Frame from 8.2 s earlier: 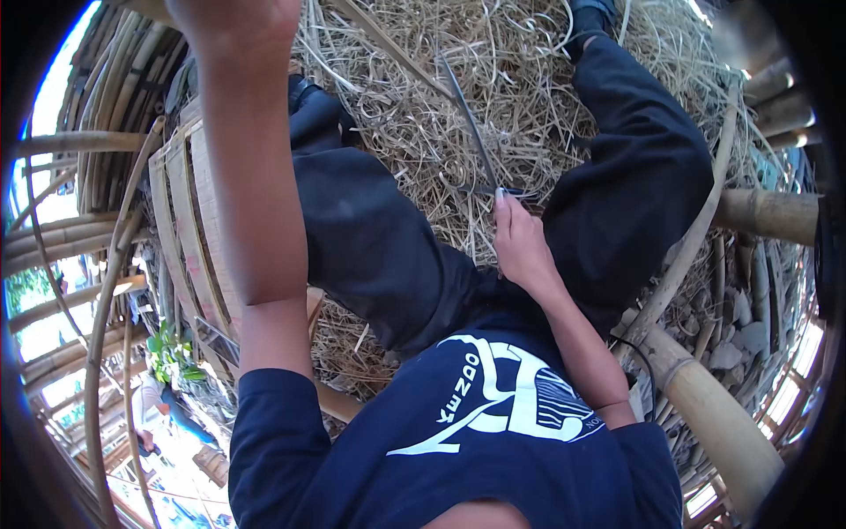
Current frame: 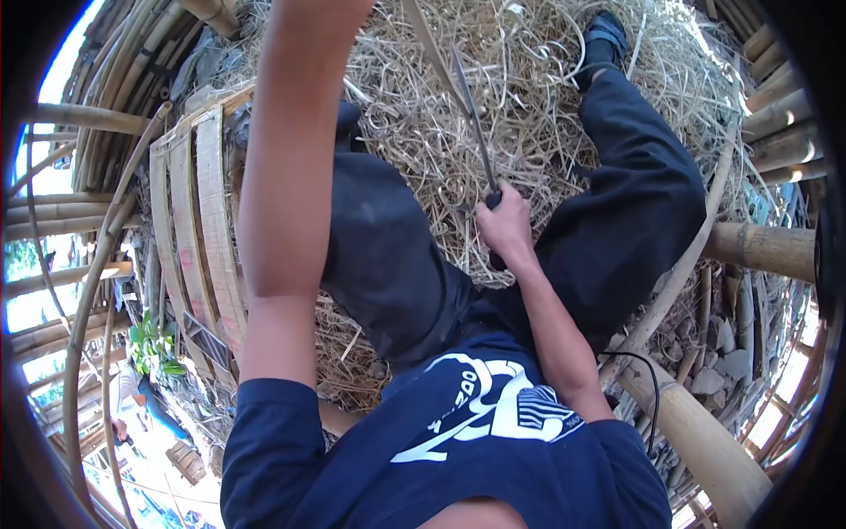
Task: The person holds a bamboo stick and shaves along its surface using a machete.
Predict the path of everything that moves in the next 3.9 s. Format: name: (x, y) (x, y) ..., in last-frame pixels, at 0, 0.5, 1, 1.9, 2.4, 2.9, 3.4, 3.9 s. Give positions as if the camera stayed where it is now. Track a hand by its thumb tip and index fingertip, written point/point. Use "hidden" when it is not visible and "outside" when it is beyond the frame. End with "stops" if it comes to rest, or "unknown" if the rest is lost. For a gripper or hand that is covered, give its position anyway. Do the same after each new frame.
machete with black handle: (480, 143) (479, 146) (502, 96) (481, 164) (504, 81) (483, 141) (485, 166) (473, 96)
thin bamboo stick: (427, 42) (437, 49) (455, 71) (435, 42) (448, 60) (436, 37) (442, 36) (435, 44)
right hand: (481, 204)/(492, 200) (482, 197)/(491, 193) (477, 171)/(487, 170) (475, 204)/(486, 198) (477, 146)/(489, 154) (468, 190)/(471, 201) (477, 209)/(486, 212) (473, 172)/(478, 176)

